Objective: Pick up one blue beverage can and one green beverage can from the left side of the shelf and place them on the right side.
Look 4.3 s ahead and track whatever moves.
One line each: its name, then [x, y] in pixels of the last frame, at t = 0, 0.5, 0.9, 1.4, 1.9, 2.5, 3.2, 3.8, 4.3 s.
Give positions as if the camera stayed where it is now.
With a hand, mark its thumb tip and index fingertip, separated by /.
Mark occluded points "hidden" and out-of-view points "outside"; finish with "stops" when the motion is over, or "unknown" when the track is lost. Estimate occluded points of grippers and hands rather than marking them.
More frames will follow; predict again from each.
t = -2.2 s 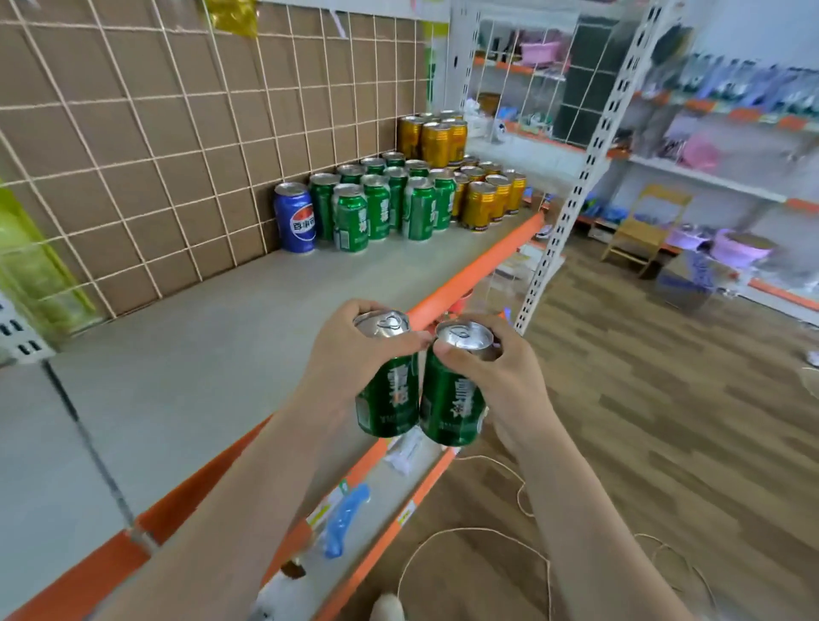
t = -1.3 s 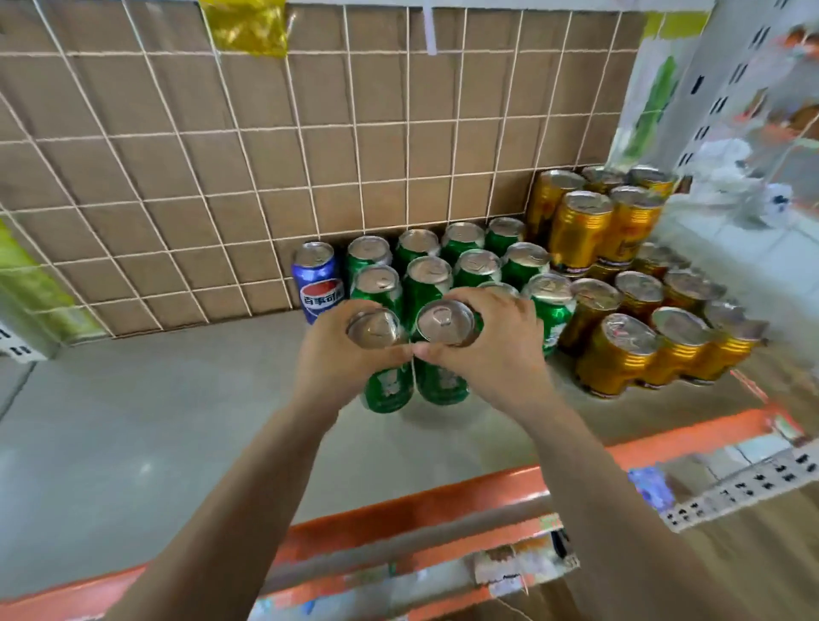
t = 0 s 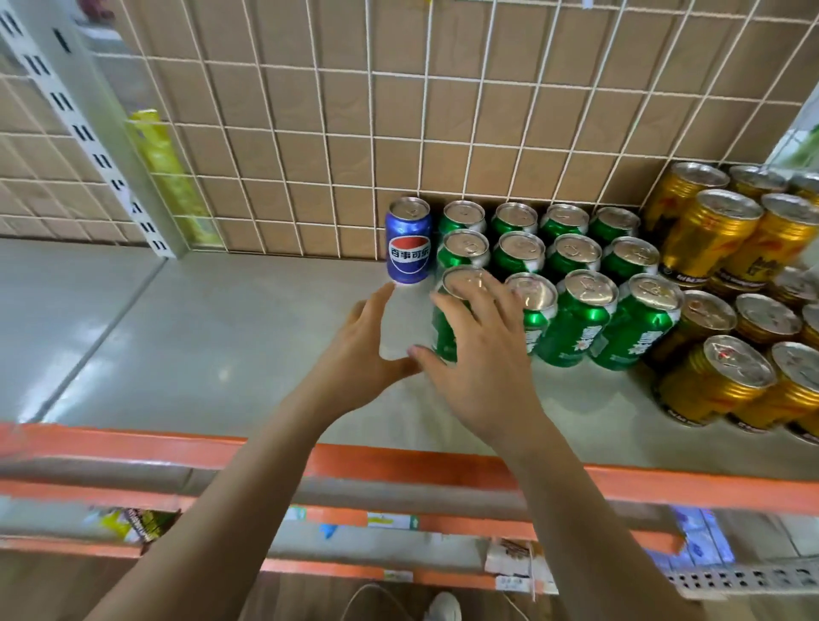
left hand: [426, 353]/[393, 275] outside outside outside outside outside outside outside outside
right hand: [411, 345]/[436, 293] [11, 478]/[96, 421] outside outside outside outside outside outside outside

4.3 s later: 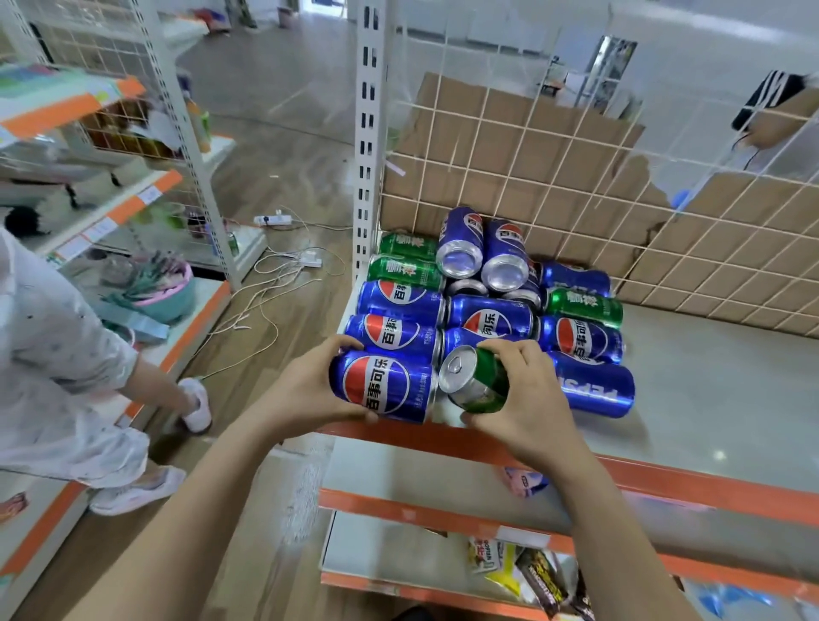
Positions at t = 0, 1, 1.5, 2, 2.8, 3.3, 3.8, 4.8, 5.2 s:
blue Pepsi can: [383, 384] [735, 510] outside outside outside outside outside outside outside
green Sprite can: [475, 379] [729, 545] outside outside outside outside outside outside outside
left hand: [375, 425]/[367, 353] [798, 536]/[757, 455] outside outside outside outside outside outside outside
right hand: [463, 415]/[474, 349] [811, 538]/outside outside outside outside outside outside outside outside

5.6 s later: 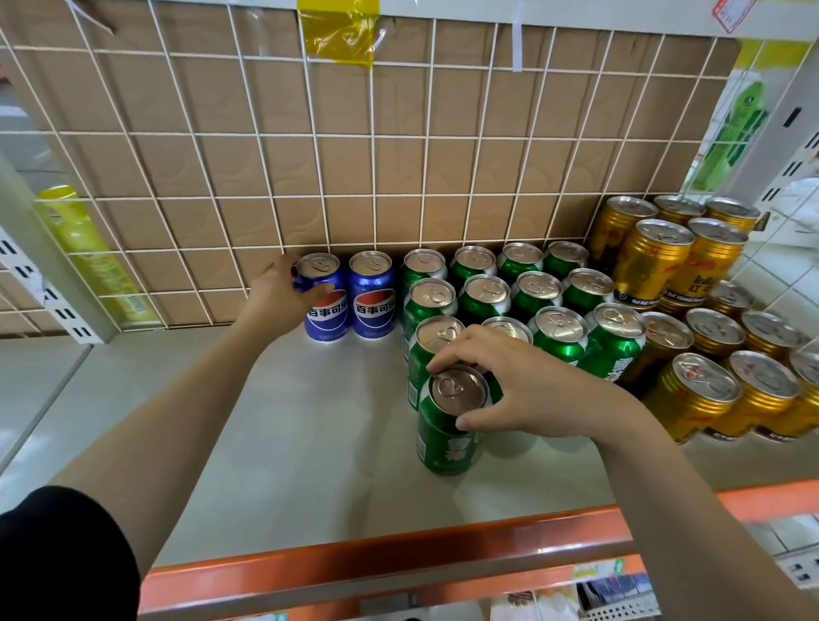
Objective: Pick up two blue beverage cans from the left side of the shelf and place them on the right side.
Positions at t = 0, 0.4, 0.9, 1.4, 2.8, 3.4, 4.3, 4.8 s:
left hand: [330, 285]/[305, 257] [328, 314]/[288, 268] [176, 422]/[140, 374] outside unknown
right hand: [448, 420]/[420, 363] [420, 413]/[411, 358] [271, 466]/[282, 404] outside outside outside outside outside

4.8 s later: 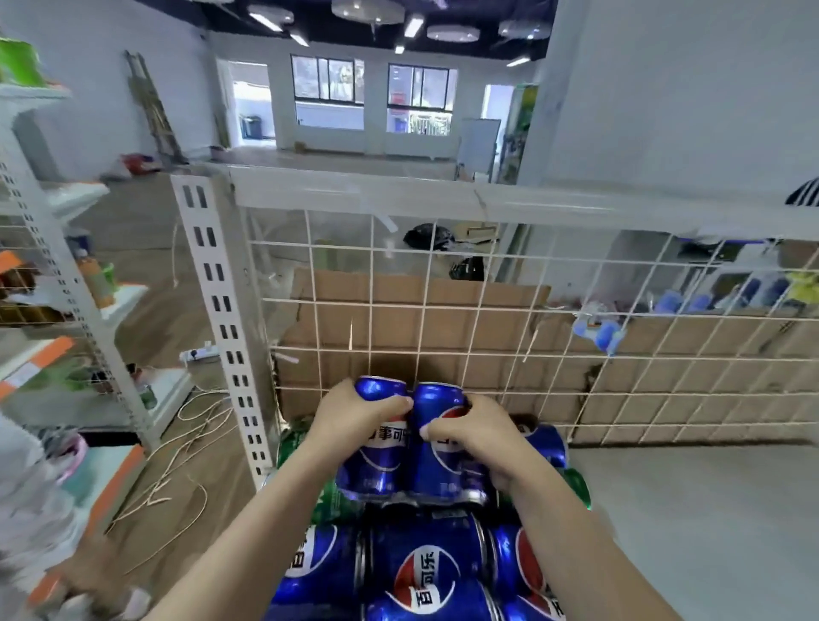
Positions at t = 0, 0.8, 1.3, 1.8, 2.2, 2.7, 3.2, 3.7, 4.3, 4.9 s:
blue Pepsi can: [376, 435] outside outside outside outside outside outside outside outside outside
blue Pepsi can: [438, 439] outside outside outside outside outside outside outside outside outside
left hand: [413, 401]/[395, 400] outside outside outside outside outside outside outside outside outside
right hand: [416, 433]/[428, 422] outside outside outside outside outside outside outside outside outside

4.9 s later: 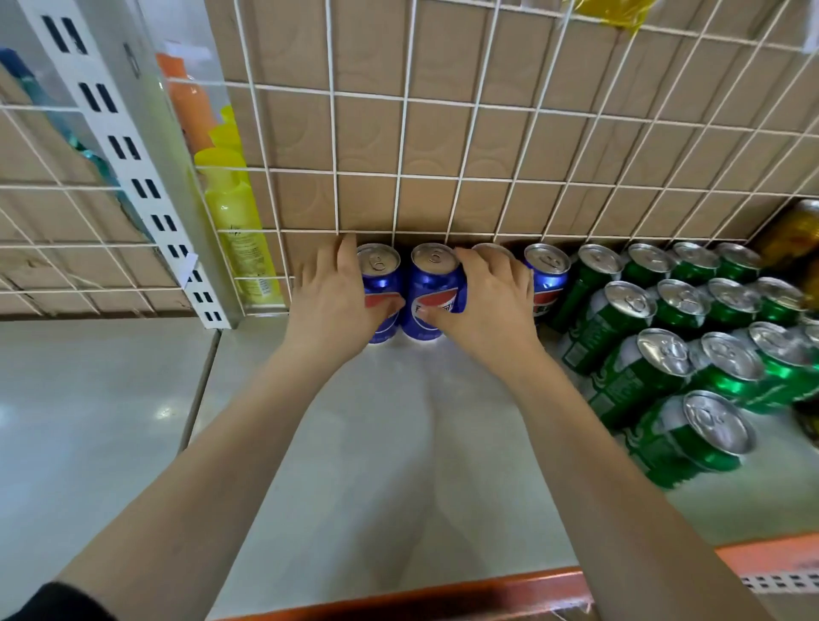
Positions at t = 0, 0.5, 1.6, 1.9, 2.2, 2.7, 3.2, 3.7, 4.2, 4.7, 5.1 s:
left hand: [396, 298]/[349, 233] [360, 402]/[309, 345] unknown
right hand: [418, 306]/[453, 249] [427, 437]/[456, 358] unknown

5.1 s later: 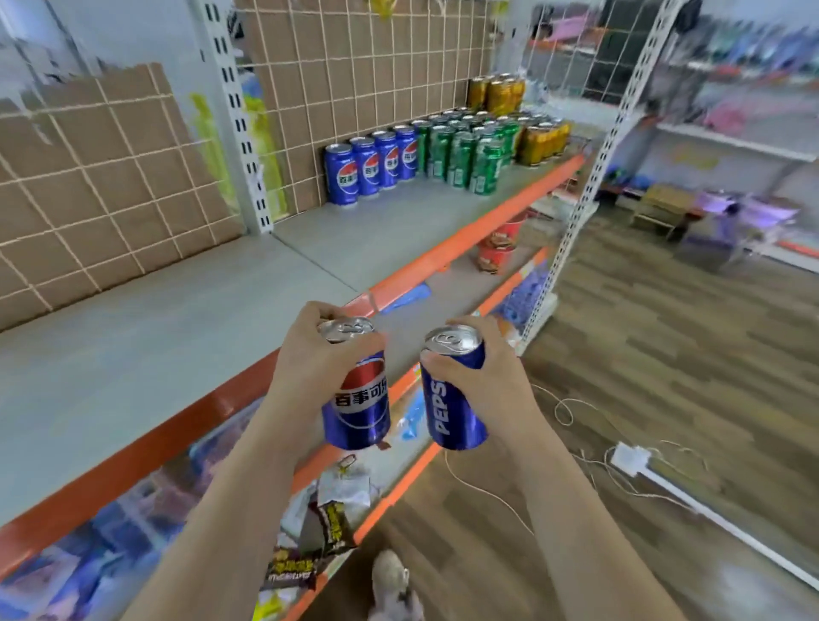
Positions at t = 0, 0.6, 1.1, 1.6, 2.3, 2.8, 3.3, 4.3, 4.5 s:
blue Pepsi can: [354, 384] [401, 228] [404, 183] [409, 163] stops
blue Pepsi can: [454, 388] [463, 224] [451, 162] [448, 137] [444, 138] [447, 133] [450, 130] [469, 136] hidden
left hand: [384, 335]/[352, 320] [427, 199]/[401, 185] [422, 159]/[396, 150] [422, 147]/[396, 137] [422, 148]/[391, 136] [422, 147]/[395, 137] [419, 149]/[393, 130] [386, 307]/[340, 312] [389, 398]/[329, 428]
right hand: [421, 357]/[445, 324] [445, 208]/[459, 195] [430, 162]/[435, 147] [423, 145]/[422, 134] [420, 151]/[411, 136] [415, 145]/[418, 135] [425, 147]/[414, 133] [418, 247]/[398, 227] [415, 296]/[390, 283]

